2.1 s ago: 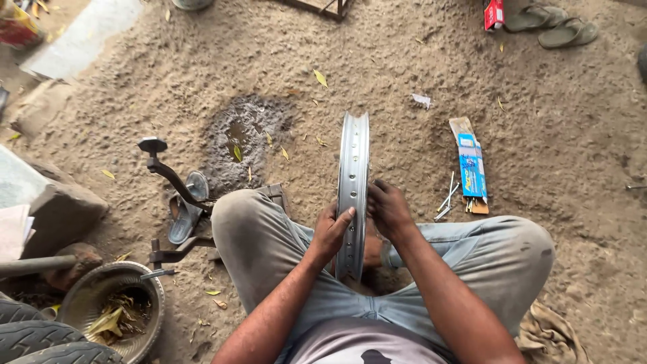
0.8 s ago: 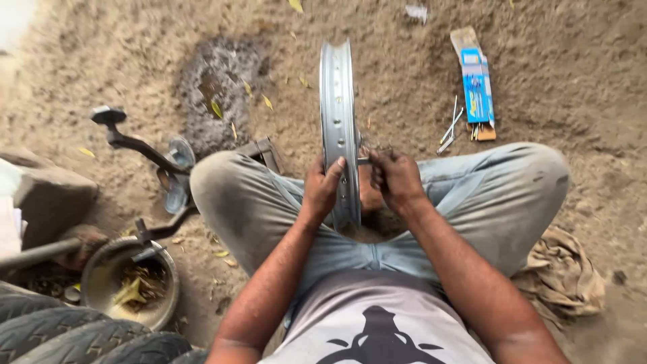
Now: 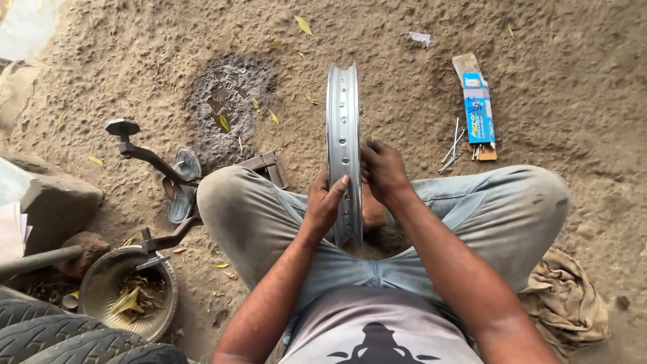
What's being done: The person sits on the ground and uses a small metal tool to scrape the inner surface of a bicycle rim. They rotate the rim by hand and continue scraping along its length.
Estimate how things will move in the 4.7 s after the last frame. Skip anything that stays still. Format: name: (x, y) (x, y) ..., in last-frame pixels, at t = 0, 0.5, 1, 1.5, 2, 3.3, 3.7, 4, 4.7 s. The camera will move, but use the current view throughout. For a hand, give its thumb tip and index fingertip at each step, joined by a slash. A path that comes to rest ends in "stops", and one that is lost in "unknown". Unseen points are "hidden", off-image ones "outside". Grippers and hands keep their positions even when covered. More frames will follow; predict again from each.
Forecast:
small flat metal tool: (364, 162) (367, 192) (368, 182) (368, 172) (368, 162) (371, 170) (370, 166) (369, 162) (369, 160)
right hand: (361, 147)/(363, 153) (373, 190)/(376, 198) (367, 201)/(371, 209) (362, 145)/(357, 146) (371, 155)/(369, 162) (374, 162)/(377, 170) (376, 193)/(372, 192) (370, 149)/(370, 156) (371, 144)/(369, 151)

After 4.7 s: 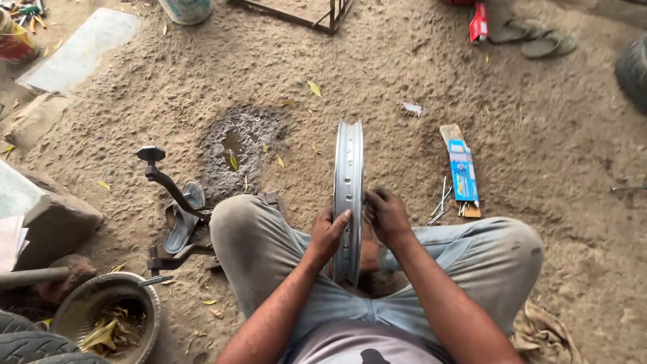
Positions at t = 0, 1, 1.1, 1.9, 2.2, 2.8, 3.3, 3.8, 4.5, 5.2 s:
silver metal wheel rim: (348, 203) (349, 201) (348, 202) (347, 202) (348, 200) (346, 192) (343, 198) (342, 197) (340, 192) (344, 195)
small flat metal tool: (366, 204) (368, 237) (368, 235) (365, 188) (369, 197) (365, 231) (366, 235) (365, 226) (360, 219) (362, 253)
left hand: (348, 212)/(353, 212) (349, 216)/(353, 214) (349, 213)/(353, 214) (346, 213)/(349, 214) (345, 215)/(348, 214) (345, 214)/(349, 212) (342, 234)/(334, 210) (341, 234)/(344, 220) (337, 232)/(343, 222) (342, 227)/(349, 216)
right hand: (369, 190)/(367, 196) (372, 240)/(375, 249) (371, 239)/(376, 247) (360, 191)/(364, 193) (367, 197)/(377, 194) (367, 230)/(364, 233) (369, 233)/(374, 235) (366, 207)/(380, 222) (362, 195)/(367, 208) (351, 250)/(354, 237)

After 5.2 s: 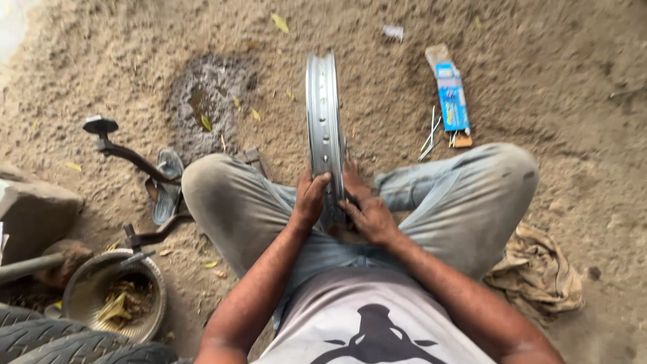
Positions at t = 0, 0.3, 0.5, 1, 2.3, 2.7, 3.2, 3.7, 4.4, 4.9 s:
small flat metal tool: (350, 199) (348, 184) (353, 176) (358, 165) (355, 164) (354, 179) (354, 187) (355, 195) (351, 179) (351, 174)
left hand: (327, 176)/(334, 163) (324, 182)/(329, 170) (326, 182)/(321, 168) (334, 176)/(333, 170) (333, 191)/(330, 175) (332, 197)/(336, 187) (333, 200)/(336, 188) (333, 201)/(337, 187) (320, 179)/(329, 175) (330, 172)/(331, 178)
right hand: (338, 199)/(341, 184) (351, 185)/(345, 193) (363, 181)/(362, 176) (356, 171)/(352, 165) (359, 164)/(359, 160) (352, 184)/(350, 178) (347, 204)/(338, 192) (358, 200)/(358, 195) (358, 186)/(361, 185) (345, 175)/(348, 176)

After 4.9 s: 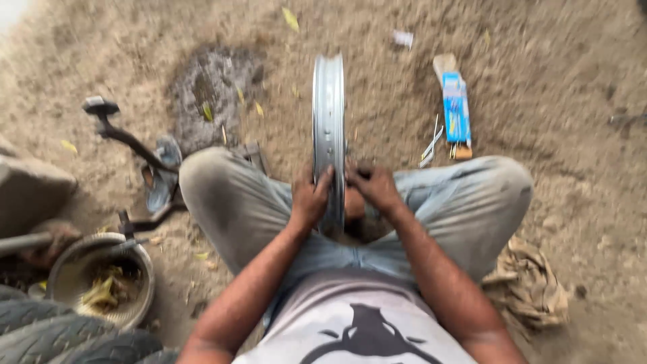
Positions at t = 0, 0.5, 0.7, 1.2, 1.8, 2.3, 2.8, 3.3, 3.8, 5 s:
small flat metal tool: (351, 176) (351, 153) (355, 159) (351, 198) (349, 153) (348, 186) (355, 172) (356, 156) (352, 180) (354, 173)
left hand: (330, 172)/(331, 178) (329, 172)/(335, 170) (331, 172)/(337, 169) (329, 174)/(337, 174) (327, 172)/(333, 169) (331, 166)/(335, 155) (334, 164)/(332, 158) (332, 163)/(341, 166) (333, 165)/(339, 163) (335, 179)/(335, 169)
right hand: (345, 176)/(347, 178) (345, 145)/(348, 136) (356, 155)/(359, 150) (350, 196)/(348, 199) (344, 138)/(351, 145) (348, 188)/(350, 168) (362, 179)/(358, 181) (361, 127)/(360, 136) (359, 174)/(357, 185) (353, 179)/(351, 173)

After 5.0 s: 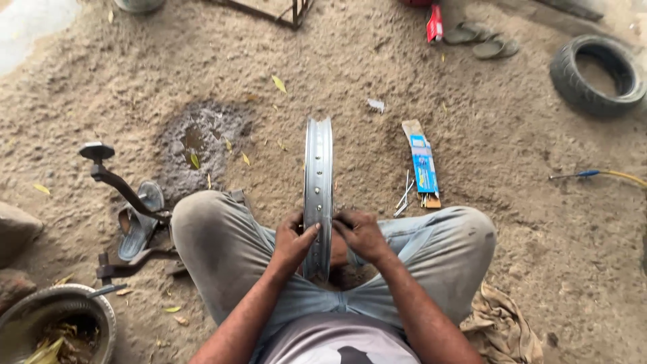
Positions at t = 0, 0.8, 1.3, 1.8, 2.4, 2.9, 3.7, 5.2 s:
small flat metal tool: (337, 219) (342, 202) (335, 223) (333, 234) (333, 225) (337, 227) (340, 230) (327, 219)
left hand: (318, 225)/(318, 215) (318, 226)/(320, 224) (316, 225)/(316, 214) (315, 228)/(316, 222) (313, 243)/(315, 227) (315, 243)/(319, 227) (317, 242)/(320, 224) (307, 208)/(308, 213)
right hand: (335, 226)/(333, 220) (342, 205)/(348, 196) (335, 225)/(337, 222) (331, 237)/(331, 229) (332, 231)/(335, 225) (334, 236)/(332, 225) (347, 233)/(351, 223) (325, 218)/(330, 226)

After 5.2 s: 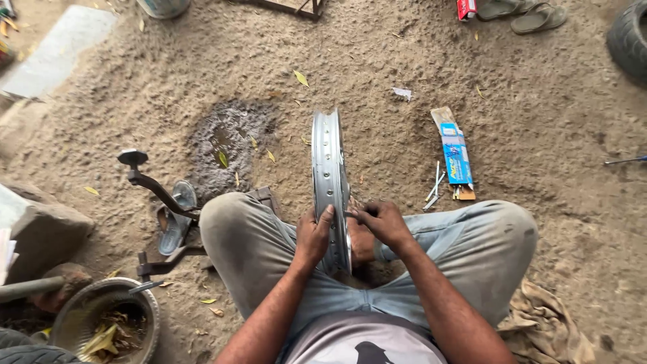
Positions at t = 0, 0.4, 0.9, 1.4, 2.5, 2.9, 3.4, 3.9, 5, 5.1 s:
silver metal wheel rim: (330, 192) (331, 192) (332, 193) (332, 191) (340, 195) (340, 196) (340, 194) (341, 196) stops
small flat metal tool: (352, 214) (348, 175) (354, 210) (359, 240) (361, 220) (363, 210) (363, 202) (364, 220) (366, 207) (367, 209)
left hand: (330, 205)/(333, 209) (332, 206)/(339, 207) (334, 206)/(339, 208) (333, 209)/(338, 213) (337, 213)/(341, 201) (341, 211)/(342, 196) (342, 211)/(344, 198) (343, 215)/(346, 202) (347, 225)/(348, 219) (346, 226)/(346, 221)
right hand: (350, 214)/(356, 221) (342, 169)/(343, 169) (355, 204)/(360, 207) (356, 241)/(354, 226) (355, 223)/(358, 217) (360, 216)/(364, 215) (359, 191)/(365, 196) (374, 219)/(377, 226) (371, 210)/(372, 199) (370, 212)/(374, 204)

